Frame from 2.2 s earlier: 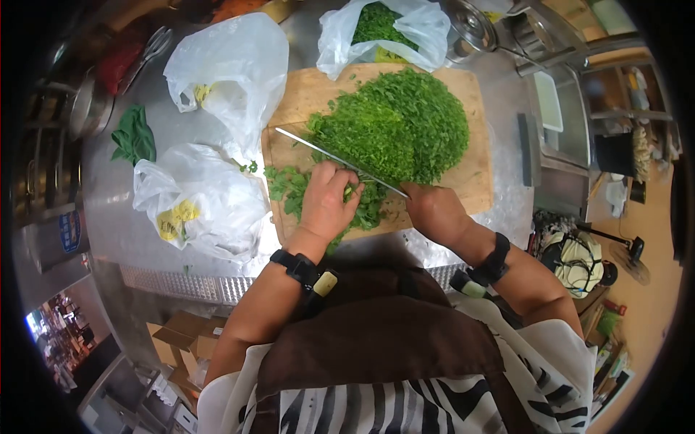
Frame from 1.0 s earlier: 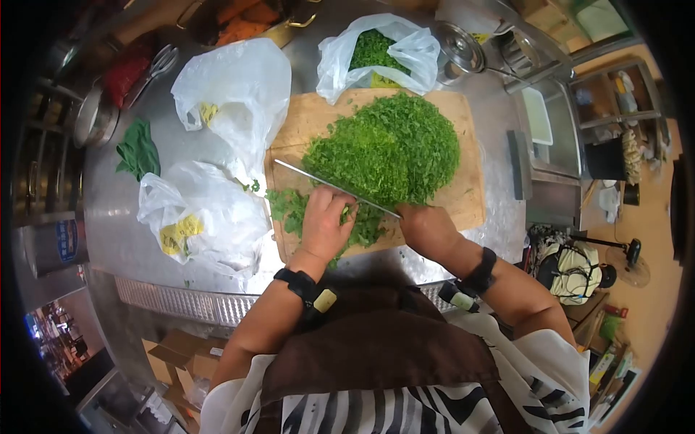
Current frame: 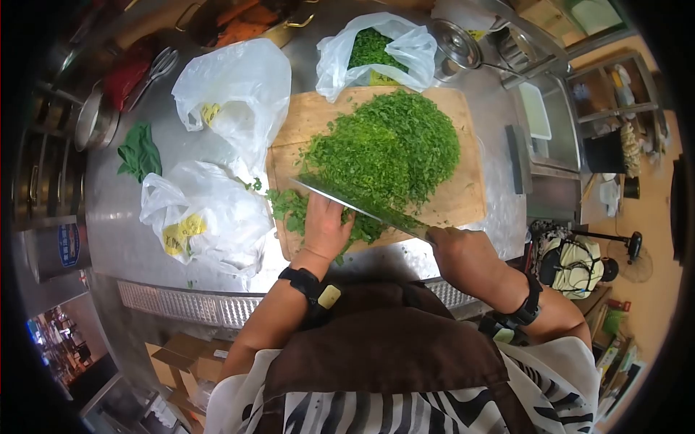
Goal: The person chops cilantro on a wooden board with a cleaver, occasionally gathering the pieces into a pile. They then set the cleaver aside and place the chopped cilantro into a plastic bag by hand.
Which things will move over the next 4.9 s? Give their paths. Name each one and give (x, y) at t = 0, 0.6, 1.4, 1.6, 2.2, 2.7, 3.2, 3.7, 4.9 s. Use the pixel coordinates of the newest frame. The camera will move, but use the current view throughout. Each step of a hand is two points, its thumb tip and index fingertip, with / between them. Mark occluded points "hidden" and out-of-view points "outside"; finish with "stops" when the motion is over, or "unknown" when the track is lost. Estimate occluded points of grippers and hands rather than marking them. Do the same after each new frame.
steel cleaver: (367, 206) (364, 205) (364, 207) (341, 186) (339, 198) (366, 211) (362, 208) (350, 189) (361, 177)
left hand: (348, 210)/(347, 199) (354, 217)/(351, 200) (350, 222)/(349, 202) (355, 221)/(349, 204) (350, 214)/(348, 208) (348, 215)/(346, 209) (351, 218)/(348, 211) (350, 219)/(348, 212) (341, 223)/(349, 205)
right hand: (437, 244)/(432, 237) (437, 241)/(435, 238) (432, 241)/(430, 239) (402, 218)/(406, 218) (407, 225)/(408, 224) (436, 245)/(434, 242) (433, 242)/(436, 241) (413, 223)/(419, 223) (415, 213)/(421, 212)

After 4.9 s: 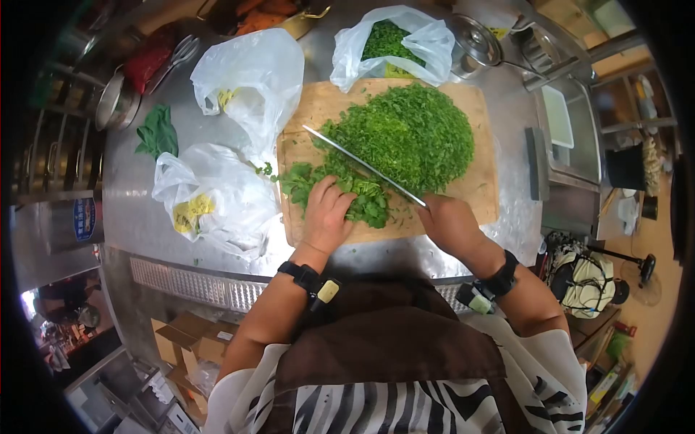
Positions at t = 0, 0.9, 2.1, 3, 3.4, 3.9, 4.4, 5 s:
steel cleaver: (367, 167) (354, 180) (348, 177) (355, 199) (352, 192) (342, 184) (339, 192) (336, 196)
bunch of cilantro sprigs: (331, 193) (330, 195) (326, 200) (322, 204) stops
left hand: (346, 213)/(353, 194) (340, 210)/(350, 192) (348, 213)/(347, 198) (344, 213)/(344, 198) (343, 208)/(342, 201) (343, 210)/(342, 202) (342, 214)/(342, 205) (359, 217)/(343, 200)
right hand: (420, 208)/(427, 208) (419, 220)/(426, 220) (416, 219)/(416, 217) (424, 236)/(425, 234) (422, 229)/(424, 228) (405, 217)/(409, 216) (403, 221)/(406, 218) (402, 225)/(403, 222)

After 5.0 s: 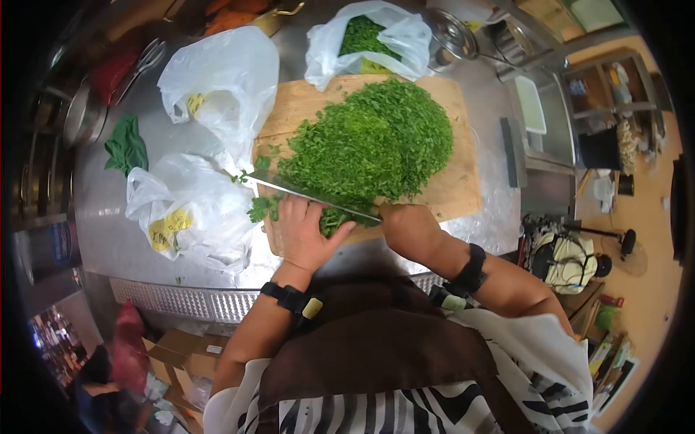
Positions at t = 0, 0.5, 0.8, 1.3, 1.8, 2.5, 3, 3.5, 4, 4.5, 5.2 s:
steel cleaver: (319, 200) (359, 139) (385, 126) (435, 137) (432, 130) stops
bunch of cilantro sprigs: (304, 214) (310, 207) (307, 193) (308, 201) (307, 202) (293, 204) (288, 202) (286, 203) (284, 205) (290, 207) (295, 208)
left hand: (345, 220)/(328, 204) (326, 218)/(327, 199) (321, 202)/(332, 188) (329, 197)/(322, 192) (328, 200)/(322, 197) (324, 199)/(317, 191) (323, 207)/(322, 199) (321, 208)/(319, 199) (321, 208)/(319, 200) (322, 208)/(319, 200) (330, 204)/(324, 202)
right hand: (390, 225)/(390, 221) (406, 184)/(408, 182) (425, 176)/(428, 182) (446, 178)/(450, 185) (382, 205)/(387, 193) (333, 215)/(331, 206) (341, 175)/(347, 171) (313, 116)/(321, 112) (294, 136)/(297, 131) (342, 198)/(347, 194) (348, 212)/(345, 211)

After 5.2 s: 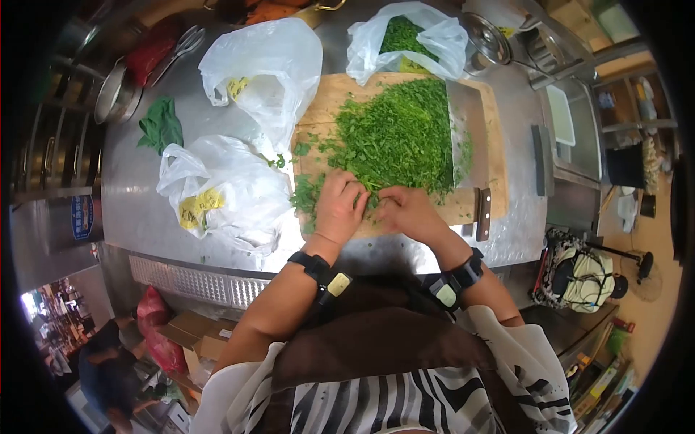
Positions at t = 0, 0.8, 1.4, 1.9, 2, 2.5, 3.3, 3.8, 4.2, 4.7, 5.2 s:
steel cleaver: (468, 140) (468, 140) (468, 140) (468, 140) (468, 140) (474, 138) (410, 134) (395, 157) (363, 188) (353, 174) (368, 188)
left hand: (365, 194)/(360, 192) (360, 197)/(357, 189) (362, 197)/(360, 185) (366, 196)/(361, 192) (366, 194)/(361, 191) (366, 195)/(358, 195) (369, 195)/(360, 193) (366, 194)/(361, 194) (363, 196)/(366, 180) (364, 192)/(364, 175) (363, 191)/(365, 174)
right hand: (382, 203)/(379, 202) (300, 142)/(300, 141) (331, 172)/(341, 170) (455, 157)/(457, 137) (477, 177)/(484, 159) (493, 189)/(483, 195) (455, 205)/(460, 213) (449, 214)/(442, 197) (436, 232)/(430, 212) (425, 218)/(421, 202) (437, 230)/(429, 214)

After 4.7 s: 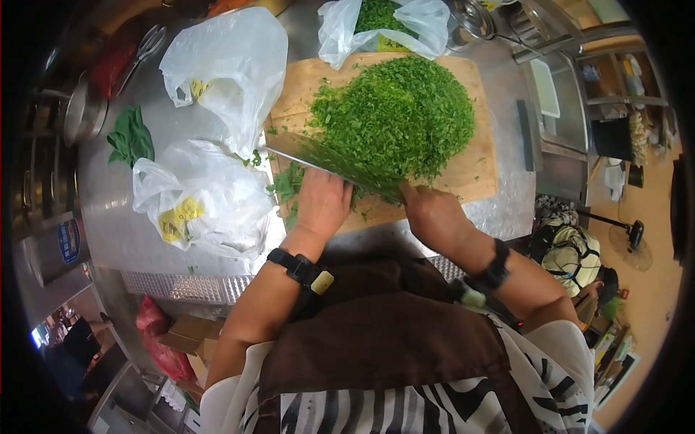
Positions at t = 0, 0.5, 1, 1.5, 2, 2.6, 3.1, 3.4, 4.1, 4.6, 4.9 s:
steel cleaver: (335, 167) (351, 182) (354, 186) (352, 185) (351, 187) (354, 189) (351, 191) (336, 176) (346, 195) (345, 193) (335, 183)
bunch of cilantro sprigs: (308, 189) (307, 190) (305, 192) (305, 195) (304, 196) (303, 199) (304, 199) (304, 196) (302, 203) stops
left hand: (348, 184)/(347, 167) (347, 184)/(347, 166) (347, 184)/(345, 171) (347, 186)/(343, 172) (344, 190)/(341, 176) (341, 190)/(339, 177) (340, 191)/(338, 180) (339, 194)/(336, 181) (338, 194)/(335, 182) stops
right hand: (415, 209)/(409, 192) (429, 222)/(419, 205) (432, 223)/(423, 209) (435, 224)/(428, 211) (433, 224)/(429, 215) (428, 224)/(421, 213) (426, 227)/(421, 214) (413, 210)/(404, 197) (424, 230)/(420, 217) (423, 231)/(419, 219) (413, 221)/(408, 209)

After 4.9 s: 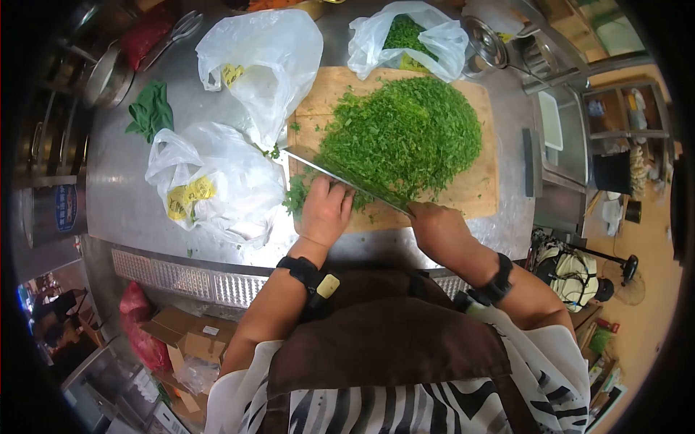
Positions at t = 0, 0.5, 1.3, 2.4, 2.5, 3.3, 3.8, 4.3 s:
steel cleaver: (350, 181) (347, 180) (340, 186) (344, 190) (351, 194) (338, 195) (380, 156) (368, 168)
bunch of cilantro sprigs: (317, 196) (317, 198) (312, 202) (309, 205) (310, 205) (315, 211) (334, 184) (332, 189)
left hand: (348, 197)/(347, 185) (346, 198)/(347, 186) (344, 200)/(343, 191) (341, 206)/(340, 199) (341, 206)/(340, 198) (349, 213)/(343, 203) (346, 190)/(346, 180) (358, 191)/(357, 184)
right hand: (419, 225)/(416, 214) (418, 222)/(414, 215) (413, 225)/(410, 219) (412, 229)/(411, 224) (421, 236)/(419, 230) (407, 231)/(408, 230) (424, 202)/(430, 201) (426, 215)/(432, 216)

